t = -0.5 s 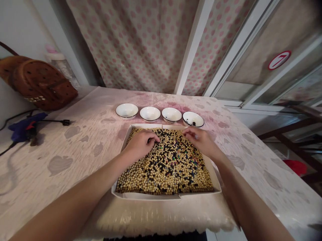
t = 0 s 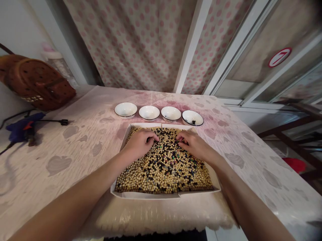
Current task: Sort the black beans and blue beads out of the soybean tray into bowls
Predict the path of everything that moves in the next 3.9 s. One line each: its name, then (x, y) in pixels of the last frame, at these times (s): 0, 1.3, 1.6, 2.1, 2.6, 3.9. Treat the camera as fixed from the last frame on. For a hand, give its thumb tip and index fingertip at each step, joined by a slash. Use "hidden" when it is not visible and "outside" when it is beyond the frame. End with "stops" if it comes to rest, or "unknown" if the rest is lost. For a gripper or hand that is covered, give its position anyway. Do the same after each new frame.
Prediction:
black bean: hidden hidden hidden hidden (180, 143) (196, 121)
right hand: (180, 142)/(178, 142) (202, 123)/(197, 120) (192, 137)/(192, 143) (187, 137)/(182, 136) (185, 145)/(182, 147) (200, 122)/(197, 121)

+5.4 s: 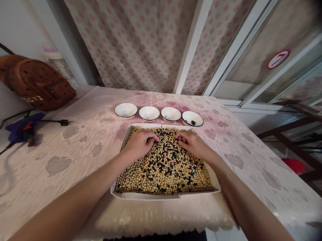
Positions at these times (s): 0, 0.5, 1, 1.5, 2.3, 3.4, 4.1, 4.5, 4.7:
black bean: hidden (177, 140) (179, 138) (197, 122) hidden hidden hidden hidden hidden
black bean: hidden hidden hidden hidden hidden (178, 142) (197, 123) (198, 123) hidden
right hand: (180, 142)/(176, 141) (180, 141)/(178, 142) (181, 140)/(180, 139) (199, 124)/(197, 123) (174, 149)/(170, 145) (181, 144)/(180, 145) (198, 125)/(197, 123) (201, 124)/(198, 121) (204, 123)/(201, 120)

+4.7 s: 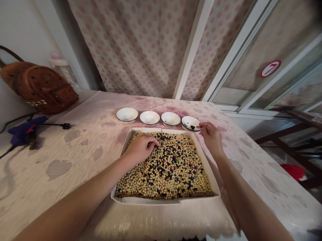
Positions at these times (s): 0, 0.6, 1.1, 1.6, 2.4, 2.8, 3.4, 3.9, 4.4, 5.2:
black bean: hidden hidden hidden hidden (182, 143) (197, 126) hidden hidden hidden hidden
right hand: (203, 128)/(200, 125) (175, 164)/(171, 162) (183, 149)/(180, 147) (185, 148)/(181, 147) (185, 145)/(182, 145) (197, 129)/(197, 125) (196, 131)/(192, 128) (174, 170)/(159, 158) (184, 139)/(181, 137) (180, 147)/(178, 149)

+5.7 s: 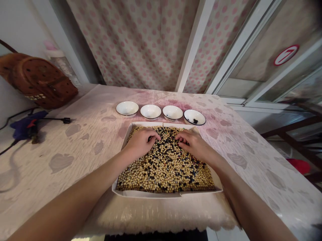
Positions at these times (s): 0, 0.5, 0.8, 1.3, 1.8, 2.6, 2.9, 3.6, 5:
black bean: hidden (177, 141) (176, 141) (187, 127) (199, 121) hidden hidden hidden hidden
black bean: hidden hidden hidden hidden hidden hidden hidden (180, 139) (186, 129)
right hand: (180, 142)/(176, 141) (180, 142)/(180, 144) (180, 142)/(178, 144) (190, 128)/(189, 128) (201, 123)/(199, 121) (177, 146)/(172, 144) (184, 141)/(180, 141) (183, 140)/(181, 141) (190, 131)/(187, 128)

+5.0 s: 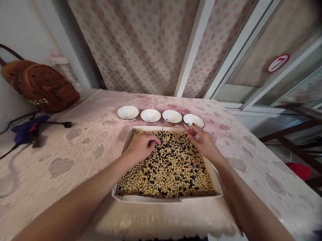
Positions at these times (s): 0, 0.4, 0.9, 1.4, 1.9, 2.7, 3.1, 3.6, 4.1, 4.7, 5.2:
black bean: (186, 133) (199, 124) hidden hidden hidden hidden hidden hidden hidden hidden hidden
black bean: hidden hidden hidden hidden (173, 144) (198, 123) hidden hidden hidden hidden hidden
black bean: hidden hidden hidden hidden hidden hidden hidden hidden (178, 142) (180, 141) (198, 125)
right hand: (189, 135)/(186, 132) (201, 126)/(200, 123) (170, 148)/(162, 146) (174, 147)/(170, 148) (178, 142)/(172, 144) (200, 125)/(198, 121) (200, 126)/(197, 123) (180, 147)/(176, 148) (182, 142)/(178, 143) (183, 141)/(179, 142) (199, 127)/(197, 125)

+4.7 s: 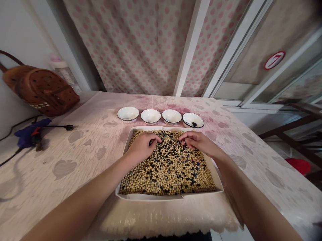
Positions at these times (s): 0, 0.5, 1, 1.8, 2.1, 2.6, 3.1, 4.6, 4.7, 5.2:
black bean: (180, 140) (197, 123) hidden hidden hidden hidden hidden hidden hidden hidden
blue bead: hidden hidden hidden hidden hidden hidden hidden (175, 144) (175, 143) (177, 120)
right hand: (184, 140)/(180, 141) (199, 125)/(196, 123) (201, 125)/(198, 122) (181, 143)/(177, 140) (180, 143)/(178, 143) (179, 142)/(177, 144) (179, 144)/(175, 144) (178, 145)/(176, 146) (178, 144)/(176, 145) (178, 120)/(177, 120)

